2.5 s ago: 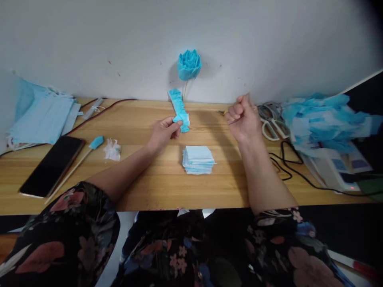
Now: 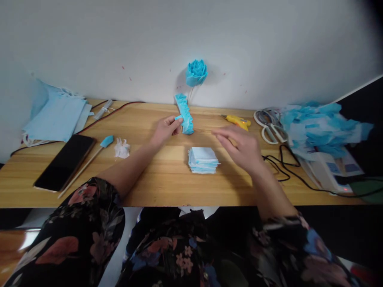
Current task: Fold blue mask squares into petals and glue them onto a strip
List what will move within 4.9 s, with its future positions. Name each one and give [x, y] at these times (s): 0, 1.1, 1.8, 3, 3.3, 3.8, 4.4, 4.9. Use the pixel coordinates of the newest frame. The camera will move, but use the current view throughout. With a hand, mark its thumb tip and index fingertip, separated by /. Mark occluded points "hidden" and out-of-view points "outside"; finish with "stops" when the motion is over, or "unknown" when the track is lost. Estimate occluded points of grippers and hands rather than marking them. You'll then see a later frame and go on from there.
small folded blue mask piece: [182, 119] [190, 118] [191, 123] [191, 126] [190, 119] [189, 118] [188, 120] [189, 123]
left hand: [185, 118]/[177, 129] [190, 123]/[185, 127] [189, 125]/[184, 129] [194, 129]/[187, 131] [191, 124]/[184, 127] [194, 125]/[187, 127] [191, 126]/[183, 128] [192, 129]/[182, 130]
right hand: [216, 136]/[208, 135] [194, 116]/[191, 115] [194, 116]/[193, 124] [191, 119]/[192, 126] [197, 114]/[192, 123] [191, 119]/[192, 126] [187, 126]/[193, 131] [193, 118]/[193, 127]

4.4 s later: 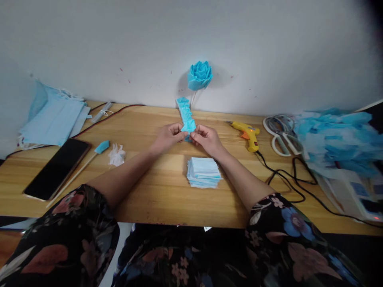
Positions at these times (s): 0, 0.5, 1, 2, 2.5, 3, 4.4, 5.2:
right hand: [187, 134]/[195, 138] [194, 126]/[194, 135] [191, 129]/[191, 134] [189, 134]/[185, 121] [191, 135]/[184, 123] [188, 134]/[185, 121] stops

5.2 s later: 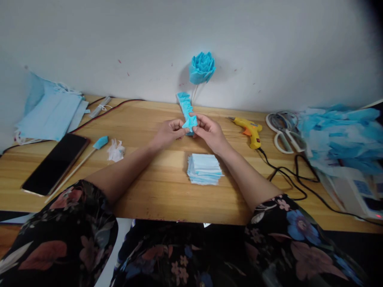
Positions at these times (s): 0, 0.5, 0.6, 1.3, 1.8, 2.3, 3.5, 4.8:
right hand: [190, 128]/[187, 116] [199, 118]/[193, 111] [197, 120]/[192, 112] [192, 124]/[191, 111] [194, 119]/[194, 109] [215, 107]/[206, 115] [196, 118]/[193, 113] [191, 125]/[190, 112]

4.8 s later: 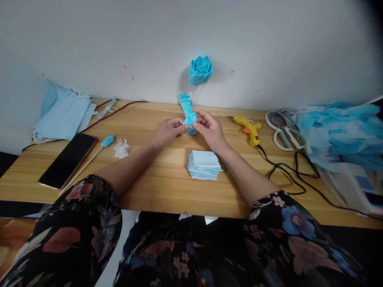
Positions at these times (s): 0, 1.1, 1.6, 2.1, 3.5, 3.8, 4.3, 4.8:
right hand: [191, 123]/[190, 111] [191, 124]/[189, 112] [191, 125]/[189, 112] [190, 126]/[188, 114] [189, 125]/[187, 113] [189, 125]/[188, 113] [190, 123]/[189, 114] [199, 115]/[191, 114]

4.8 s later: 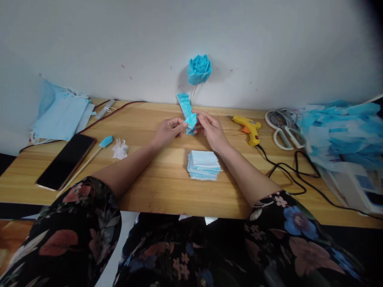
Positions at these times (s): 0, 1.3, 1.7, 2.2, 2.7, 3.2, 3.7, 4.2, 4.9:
left hand: [192, 123]/[183, 131] [189, 124]/[183, 127] [187, 120]/[179, 125] [187, 119]/[182, 125] [186, 118]/[181, 124] [191, 123]/[182, 128] stops
right hand: [198, 114]/[191, 113] [193, 121]/[193, 110] [193, 120]/[191, 121] [187, 128]/[190, 133] [187, 128]/[188, 134] [191, 126]/[192, 131] [189, 127]/[193, 133] [187, 127]/[193, 132] [186, 129]/[193, 131]

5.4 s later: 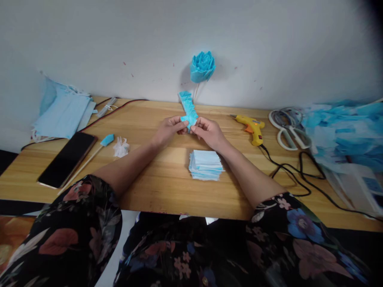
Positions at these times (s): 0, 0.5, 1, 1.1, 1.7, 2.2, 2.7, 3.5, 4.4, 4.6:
small folded blue mask piece: [190, 120] [190, 119] [190, 123] [191, 123] [191, 124] [192, 121] [194, 122] [193, 122] [185, 112] [191, 115]
yellow hot glue gun: [253, 126] [253, 126] [253, 126] [253, 126] [253, 126] [253, 126] [253, 126] [253, 125] [259, 118] [241, 122]
left hand: [191, 122]/[184, 128] [191, 122]/[184, 129] [194, 125]/[185, 130] [192, 120]/[183, 129] [189, 118]/[185, 130] [191, 119]/[184, 125] [191, 119]/[186, 128] [190, 121]/[184, 126] [181, 111]/[177, 119] [186, 113]/[183, 121]
right hand: [188, 127]/[194, 131] [188, 128]/[195, 130] [194, 120]/[195, 126] [193, 121]/[194, 127] [193, 120]/[195, 126] [197, 116]/[197, 122] [197, 116]/[198, 123] [251, 130]/[258, 137] [243, 130]/[243, 126] [229, 137]/[229, 129]

